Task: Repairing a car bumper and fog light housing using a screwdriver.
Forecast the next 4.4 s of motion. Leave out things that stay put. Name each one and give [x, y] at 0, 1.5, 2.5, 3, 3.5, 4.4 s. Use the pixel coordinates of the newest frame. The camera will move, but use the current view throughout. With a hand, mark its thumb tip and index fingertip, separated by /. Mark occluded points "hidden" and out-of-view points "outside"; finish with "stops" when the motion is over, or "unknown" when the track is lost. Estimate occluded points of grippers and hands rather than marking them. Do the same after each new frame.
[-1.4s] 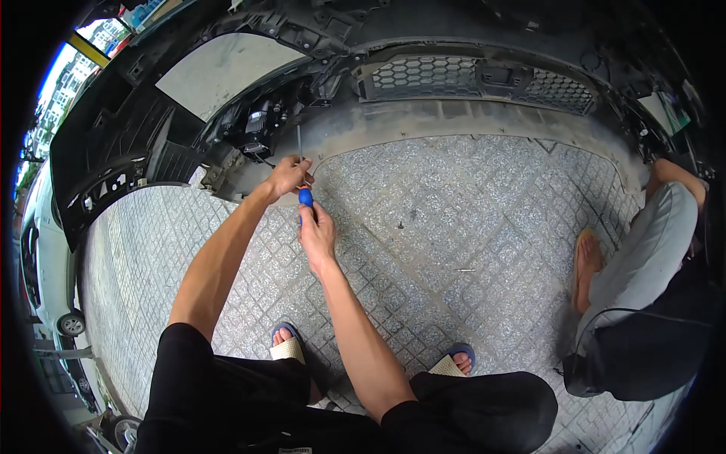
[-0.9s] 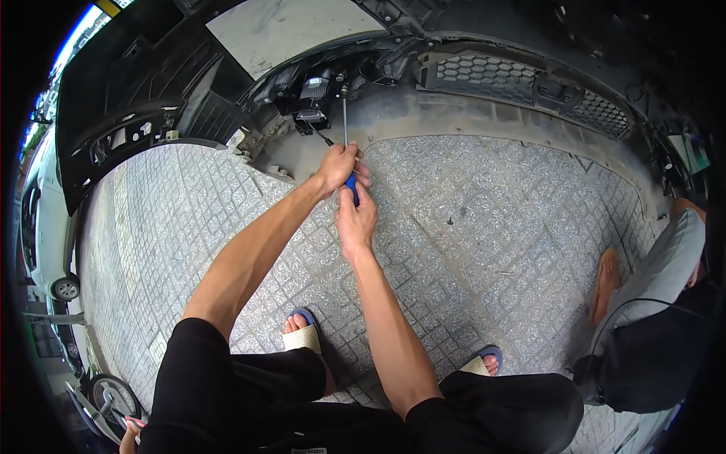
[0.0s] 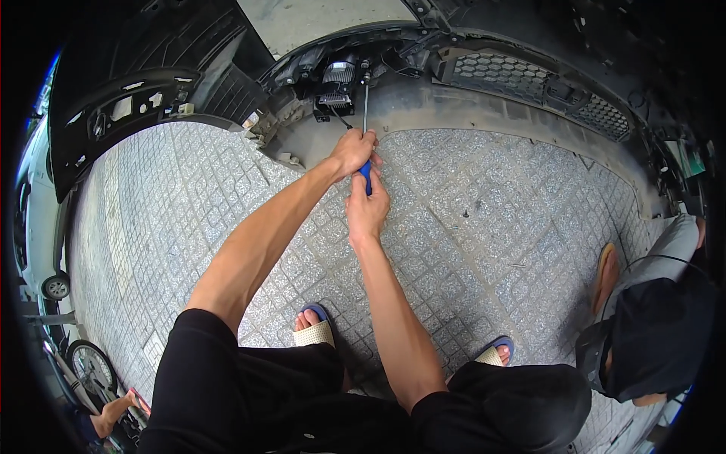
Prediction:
left hand: [373, 131]/[374, 145] [370, 124]/[369, 137] [374, 127]/[375, 134] [371, 128]/[366, 138] [371, 136]/[369, 151] [358, 136]/[362, 146]
right hand: [357, 177]/[361, 167] [376, 170]/[357, 169] [375, 181]/[371, 180] [368, 181]/[362, 181] [349, 182]/[355, 184] [372, 86]/[362, 97]

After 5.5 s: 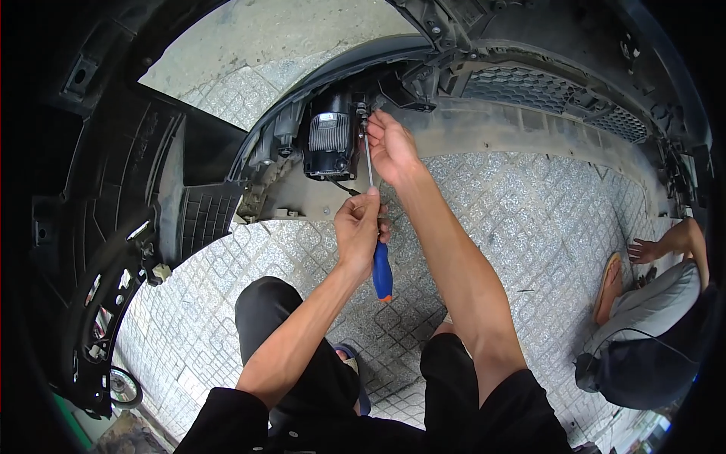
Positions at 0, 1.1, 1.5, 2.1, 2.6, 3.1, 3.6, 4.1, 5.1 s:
blue and orange screwdriver: [377, 221] [380, 221] [379, 223] [379, 234] [363, 252] [373, 249] [368, 245] [374, 224] [373, 219]
left hand: [374, 195]/[381, 205] [385, 193]/[386, 197] [374, 191]/[386, 197] [376, 207]/[387, 214] [364, 223]/[371, 232] [378, 222]/[385, 231] [373, 218]/[380, 226] [369, 187]/[384, 195] [366, 183]/[386, 190]
right hand: [377, 110]/[365, 115] [376, 111]/[365, 117] [364, 120]/[361, 122] [369, 134]/[365, 135] [366, 159]/[365, 164] [371, 111]/[375, 118] [380, 105]/[374, 117] [372, 153]/[366, 159] [365, 152]/[360, 165]

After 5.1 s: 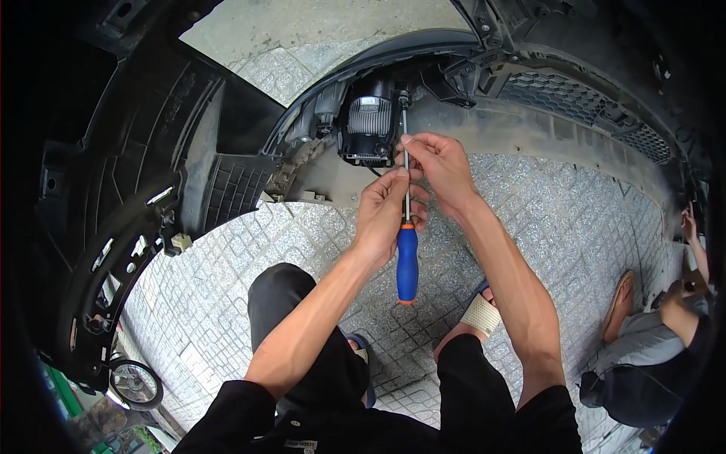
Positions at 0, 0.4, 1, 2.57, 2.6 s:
blue and orange screwdriver: [407, 209] [405, 210] [409, 207] [428, 208] [426, 207]
left hand: [404, 172]/[423, 180] [401, 201]/[420, 235] [390, 218]/[425, 251] [436, 267]/[431, 262] [433, 264]/[430, 263]
right hand: [405, 140]/[399, 153] [403, 138]/[400, 151] [412, 135]/[408, 149] [424, 127]/[430, 141] [423, 128]/[430, 142]

